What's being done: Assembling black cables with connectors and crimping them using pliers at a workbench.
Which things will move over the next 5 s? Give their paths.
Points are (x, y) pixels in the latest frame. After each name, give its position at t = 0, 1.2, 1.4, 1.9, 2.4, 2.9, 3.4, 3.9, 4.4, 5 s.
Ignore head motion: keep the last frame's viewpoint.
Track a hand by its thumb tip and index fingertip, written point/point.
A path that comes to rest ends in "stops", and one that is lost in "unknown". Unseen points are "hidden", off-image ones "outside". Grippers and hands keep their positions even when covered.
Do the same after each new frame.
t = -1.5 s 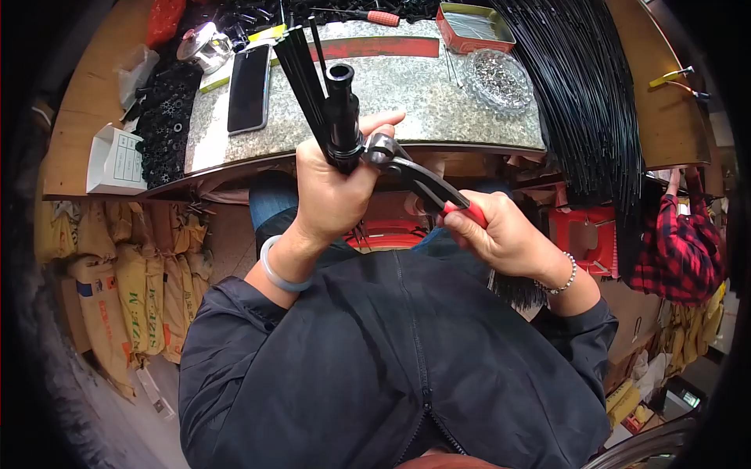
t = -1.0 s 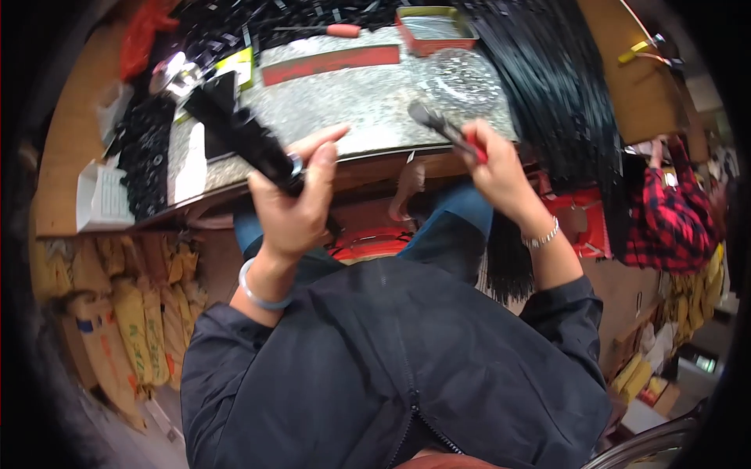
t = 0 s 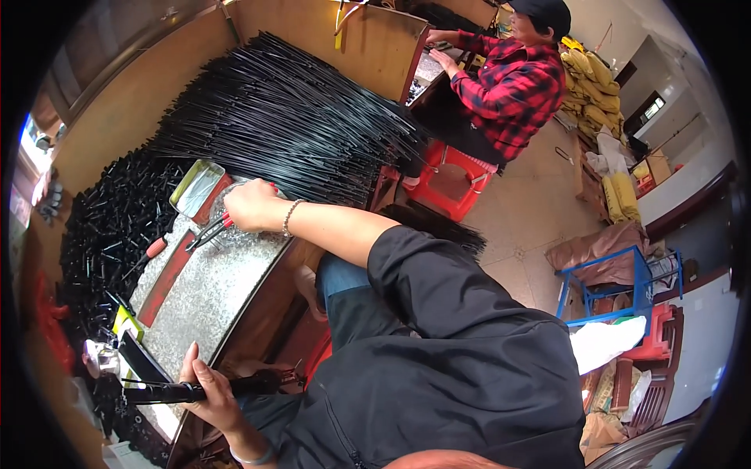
red-handled pliers: (212, 230) (248, 282) (239, 265) (284, 417) (279, 418) (279, 419) (277, 421) (182, 308) (244, 345) (241, 357)
black rod bundle with tubular connector: (197, 392) (209, 369) (204, 373) (198, 384) (198, 381) (201, 380) (204, 381) (189, 381) (188, 379) (184, 384)
left hand: (195, 362)/(190, 344) (220, 350)/(203, 328) (213, 350)/(196, 330) (213, 365)/(198, 337) (210, 358)/(199, 334) (218, 357)/(202, 337) (223, 360)/(205, 338) (200, 354)/(194, 334) (194, 352)/(190, 331) (189, 355)/(188, 336)
right hand: (243, 215)/(246, 211) (206, 331)/(207, 326) (205, 333)/(206, 331) (217, 384)/(205, 377) (211, 384)/(203, 375) (212, 384)/(206, 375) (214, 387)/(207, 376) (211, 365)/(185, 339) (274, 362)/(251, 344) (255, 371)/(262, 366)

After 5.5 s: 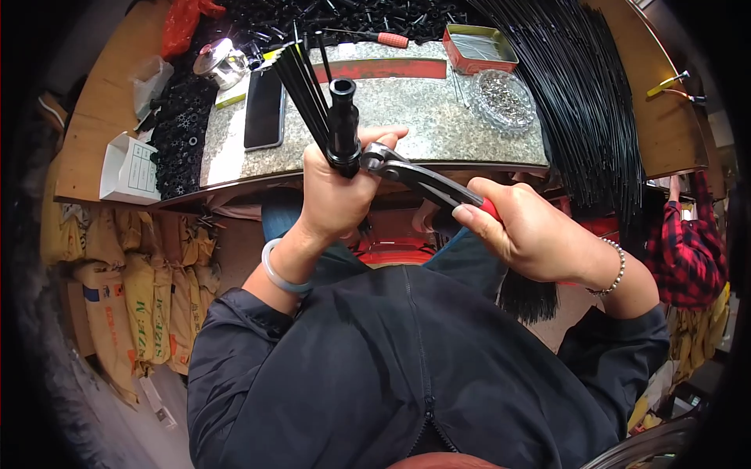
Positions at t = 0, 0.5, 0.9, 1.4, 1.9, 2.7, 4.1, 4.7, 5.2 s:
red-handled pliers: (431, 185) (430, 193) (429, 141) (428, 129) stops
black rod bundle with tubular connector: (339, 152) (329, 160) (274, 159) (261, 225) (447, 228) (475, 208) (442, 218) (456, 209) (467, 214)
left hand: (392, 145)/(402, 131) (395, 157)/(401, 123) (312, 128)/(321, 97) (194, 198)/(214, 152) (440, 227)/(449, 189) (437, 190)/(437, 184) (419, 200)/(428, 173) (425, 221)/(442, 175) (448, 183)/(447, 171)
right hand: (459, 215)/(481, 220) (464, 231)/(480, 223) (453, 173)/(459, 147) (408, 309)/(407, 259) (422, 216)/(425, 231) (519, 181)/(477, 183) (481, 215)/(444, 176) (474, 220)/(452, 167) (502, 214)/(483, 200)

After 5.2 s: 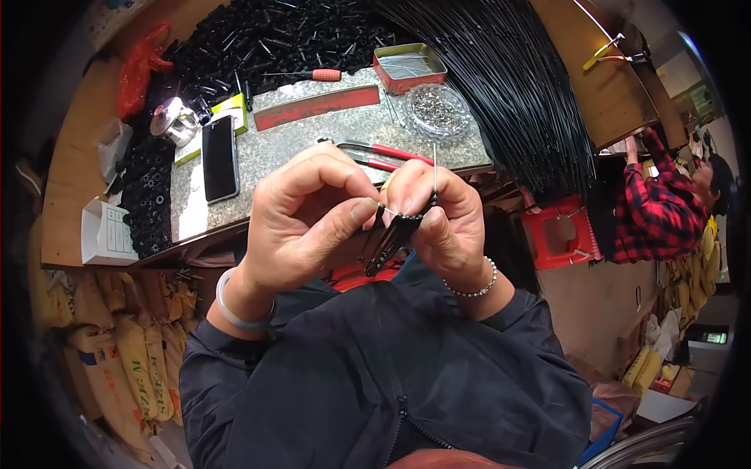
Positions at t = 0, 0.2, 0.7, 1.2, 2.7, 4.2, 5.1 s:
black rod bundle with tubular connector: (393, 232) (400, 233) (400, 237) (400, 234) (387, 224) (371, 227) (374, 229)
round black plastic cap: hidden hidden hidden hidden hidden (361, 125) (364, 175)
left hand: (372, 209)/(368, 199) (374, 211)/(367, 205) (382, 225)/(379, 200) (397, 228)/(396, 208) (162, 200)/(156, 192) (332, 125)/(358, 93) (357, 199)/(364, 156)
right hand: (423, 226)/(408, 216) (398, 251)/(407, 228) (425, 227)/(409, 217) (442, 208)/(423, 200) (380, 212)/(379, 189) (365, 212)/(362, 205) (378, 208)/(363, 201)

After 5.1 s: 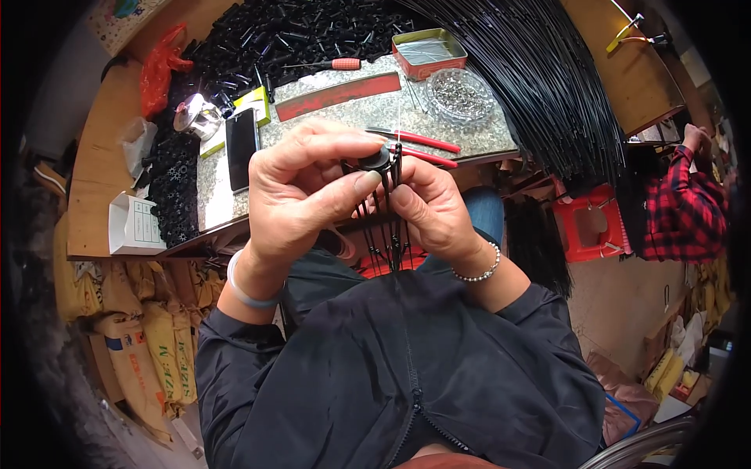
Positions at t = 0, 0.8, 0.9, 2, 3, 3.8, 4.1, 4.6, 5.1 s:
red-handled pliers: (408, 144) (408, 144) (408, 144) (408, 144) (408, 144) (421, 139) (407, 163) (397, 196) (410, 225)
black rod bundle with tubular connector: (386, 213) (383, 200) (384, 201) (353, 180) (319, 208) (283, 181) (301, 169) (306, 179) (324, 192)
round black plastic cap: (373, 158) (360, 140) (358, 146) (340, 154) (318, 191) (277, 166) (297, 153) (302, 164) (320, 176)
left hand: (368, 182)/(372, 140) (371, 189)/(360, 104) (367, 184)/(360, 108) (359, 170)/(353, 93) (353, 168)/(358, 137) (296, 139)/(317, 124) (314, 131)/(333, 121) (326, 141)/(348, 129) (350, 155)/(367, 138)
right hand: (391, 192)/(377, 186) (368, 187)/(378, 181) (367, 190)/(376, 181) (352, 202)/(349, 196) (345, 198)/(339, 164) (442, 183)/(439, 164) (449, 200)/(440, 167) (445, 238)/(453, 231) (453, 293)/(430, 262)

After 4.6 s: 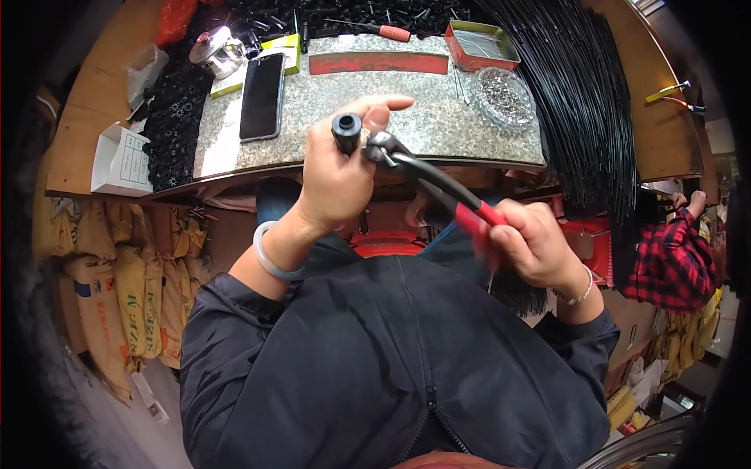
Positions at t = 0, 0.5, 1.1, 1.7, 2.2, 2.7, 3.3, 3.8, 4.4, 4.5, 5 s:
red-handled pliers: (437, 185) (443, 218) (445, 205) (448, 197) (459, 174) (491, 89) (423, 260) (405, 274) (424, 76) (456, 91) (453, 176)
black rod bundle with tubular connector: (347, 143) (366, 163) (370, 165) (378, 169) (375, 163) (368, 165) (397, 164) (395, 179) (390, 168) (367, 150) (369, 149)
round black plastic cap: (346, 124) (366, 144) (370, 147) (379, 152) (375, 148) (366, 150) (397, 147) (396, 162) (390, 150) (356, 132) (362, 129)
left hand: (387, 106)/(405, 100) (411, 130)/(425, 116) (412, 132)/(429, 120) (419, 134)/(435, 122) (417, 132)/(432, 120) (408, 129)/(424, 118) (438, 137)/(451, 121) (446, 160)/(453, 132) (436, 140)/(448, 122) (418, 117)/(432, 100) (413, 112)/(433, 101)
right hand: (482, 241)/(489, 236) (475, 298)/(457, 262) (462, 261)/(461, 176) (484, 236)/(454, 193) (466, 209)/(473, 215) (514, 108)/(521, 107) (448, 174)/(459, 155) (419, 190)/(434, 170) (437, 152)/(441, 111) (467, 173)/(450, 138) (500, 225)/(479, 187)

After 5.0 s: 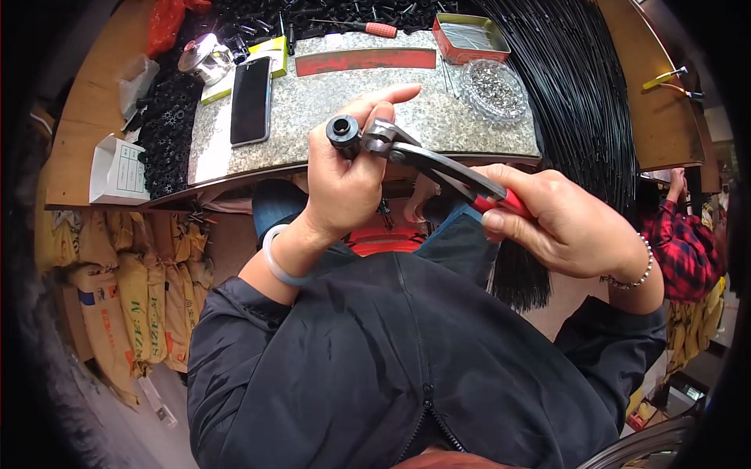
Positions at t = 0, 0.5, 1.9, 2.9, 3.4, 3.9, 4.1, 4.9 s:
red-handled pliers: (440, 171) (429, 162) (449, 120) (464, 136) stops
black rod bundle with tubular connector: (350, 149) (336, 133) (238, 150) hidden hidden hidden hidden hidden
round black plastic cap: (343, 129) (331, 112) hidden hidden hidden hidden hidden hidden
bunch of long black rods: hidden hidden hidden hidden (558, 71) (592, 60) (616, 66) (578, 18)
left hand: (393, 109)/(414, 96) (381, 95)/(406, 95) (275, 167)/(218, 127) (279, 244)/(279, 245) (344, 219)/(344, 217) (349, 216)/(349, 215) (356, 218)/(357, 217) (505, 74)/outside
right hand: (486, 221)/(465, 182) (462, 211)/(474, 217) (460, 152)/(465, 125) (537, 117)/(549, 104) (555, 68)/(556, 67) (597, 64)/(598, 67) (608, 69)/(612, 72) (612, 60)/(613, 56)

